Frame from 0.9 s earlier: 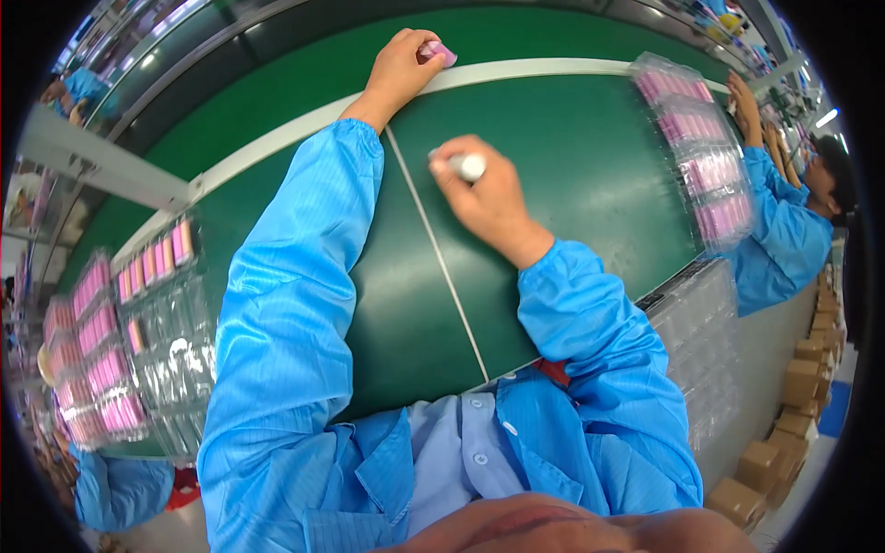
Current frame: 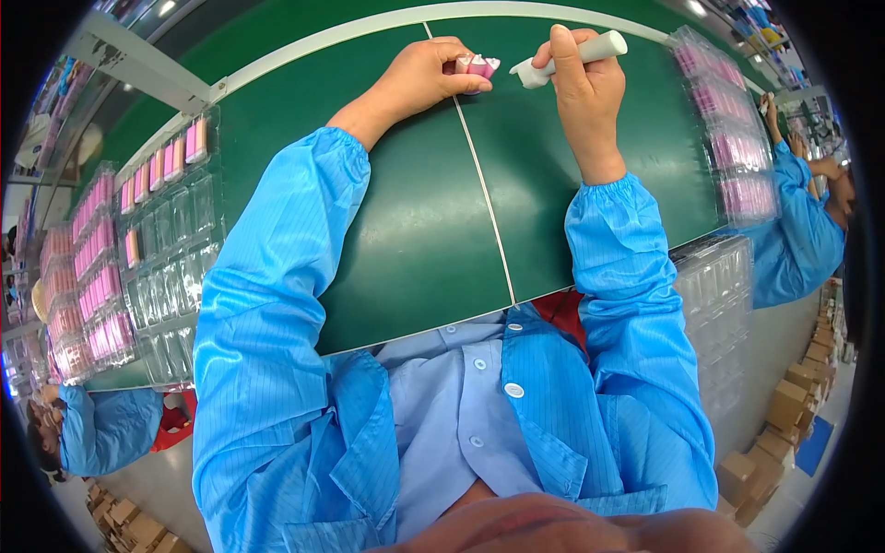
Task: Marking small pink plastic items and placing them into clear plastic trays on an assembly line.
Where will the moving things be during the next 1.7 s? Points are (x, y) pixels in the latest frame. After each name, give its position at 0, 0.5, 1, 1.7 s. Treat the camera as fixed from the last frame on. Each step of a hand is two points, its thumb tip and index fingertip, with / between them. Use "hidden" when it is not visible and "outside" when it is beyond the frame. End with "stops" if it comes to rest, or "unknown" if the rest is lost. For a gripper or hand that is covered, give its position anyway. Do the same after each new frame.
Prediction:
small pink plastic item: (478, 68) (482, 75) (479, 80) (493, 83)
white marker-like tool: (570, 58) (561, 62) (550, 52) (556, 64)
left hand: (484, 88)/(470, 71) (491, 94)/(475, 79) (477, 93)/(478, 73) (497, 103)/(486, 83)
right hand: (559, 28)/(549, 54) (546, 36)/(537, 58) (533, 28)/(530, 50) (537, 39)/(530, 64)

